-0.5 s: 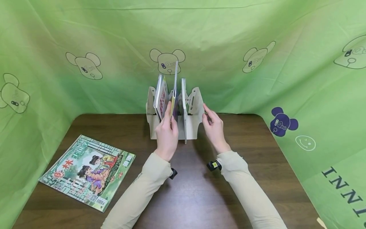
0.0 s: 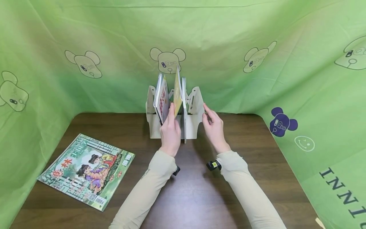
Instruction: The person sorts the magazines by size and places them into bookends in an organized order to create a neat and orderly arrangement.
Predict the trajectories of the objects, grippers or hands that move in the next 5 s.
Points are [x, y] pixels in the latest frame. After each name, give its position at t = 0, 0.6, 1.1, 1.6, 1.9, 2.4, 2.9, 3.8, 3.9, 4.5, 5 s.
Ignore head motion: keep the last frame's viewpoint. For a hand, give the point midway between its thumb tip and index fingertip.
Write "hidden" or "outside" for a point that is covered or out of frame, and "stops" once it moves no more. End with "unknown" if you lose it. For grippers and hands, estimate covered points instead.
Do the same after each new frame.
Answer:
purple and blue illustrated magazine: [177, 103] [178, 105] [178, 105] [178, 105] [177, 105] [171, 106] [169, 108] [168, 111] stops
left hand: [184, 111] [185, 114] [186, 114] [186, 116] [187, 118] [184, 120] [181, 123] [154, 128] [148, 128] [117, 134] [95, 147]

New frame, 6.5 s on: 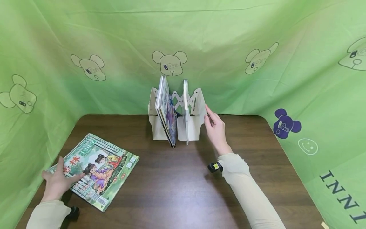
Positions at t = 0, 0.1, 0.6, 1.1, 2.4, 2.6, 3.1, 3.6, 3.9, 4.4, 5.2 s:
green magazine with two cartoon girls: [94, 170] [94, 170] [96, 167] [96, 163] [94, 139] [93, 136] [92, 134] [89, 131] [88, 129] [99, 122] [106, 114]
left hand: [79, 165] [76, 165] [89, 163] [88, 156] [95, 145] [94, 144] [95, 144] [95, 144] [96, 144] [108, 135] [117, 122]
right hand: [216, 111] [216, 111] [216, 111] [216, 111] [216, 111] [210, 110] [196, 105] [182, 101] [176, 100] stops

